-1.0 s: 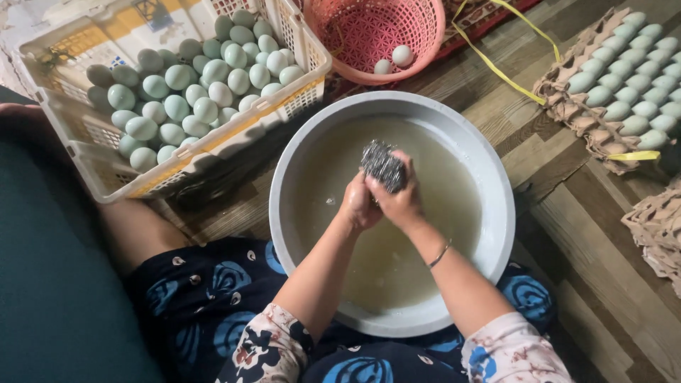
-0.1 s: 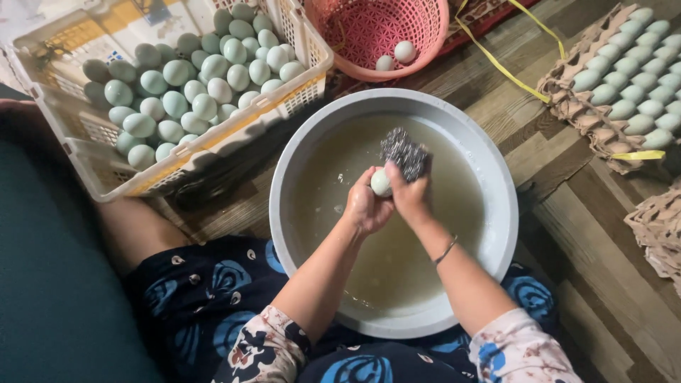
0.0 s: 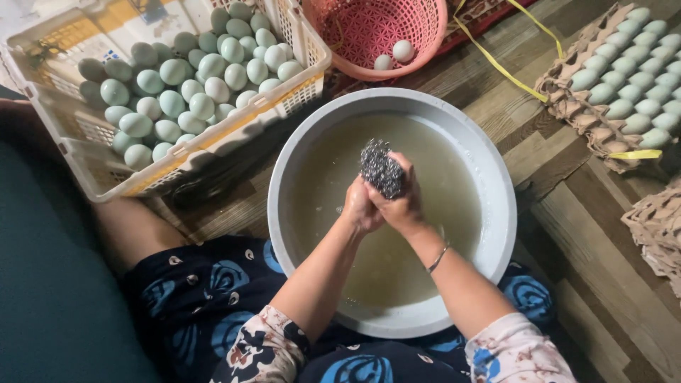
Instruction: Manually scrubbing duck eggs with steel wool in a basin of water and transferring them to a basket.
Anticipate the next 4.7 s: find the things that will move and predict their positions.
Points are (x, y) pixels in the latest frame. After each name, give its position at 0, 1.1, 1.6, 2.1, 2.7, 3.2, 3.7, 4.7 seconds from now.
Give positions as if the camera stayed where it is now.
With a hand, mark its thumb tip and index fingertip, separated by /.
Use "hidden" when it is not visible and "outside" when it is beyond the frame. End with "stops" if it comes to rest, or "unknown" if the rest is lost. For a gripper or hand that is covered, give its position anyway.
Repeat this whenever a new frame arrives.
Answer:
steel wool scrubber: (381, 168) (399, 151) (395, 157) (402, 152) (406, 162) (403, 153) (383, 163) (415, 142)
right hand: (368, 183)/(394, 152) (382, 162)/(401, 140) (377, 173)/(399, 147) (386, 164)/(406, 142) (396, 171)/(411, 151) (386, 157)/(398, 155) (372, 179)/(393, 153) (400, 152)/(425, 132)

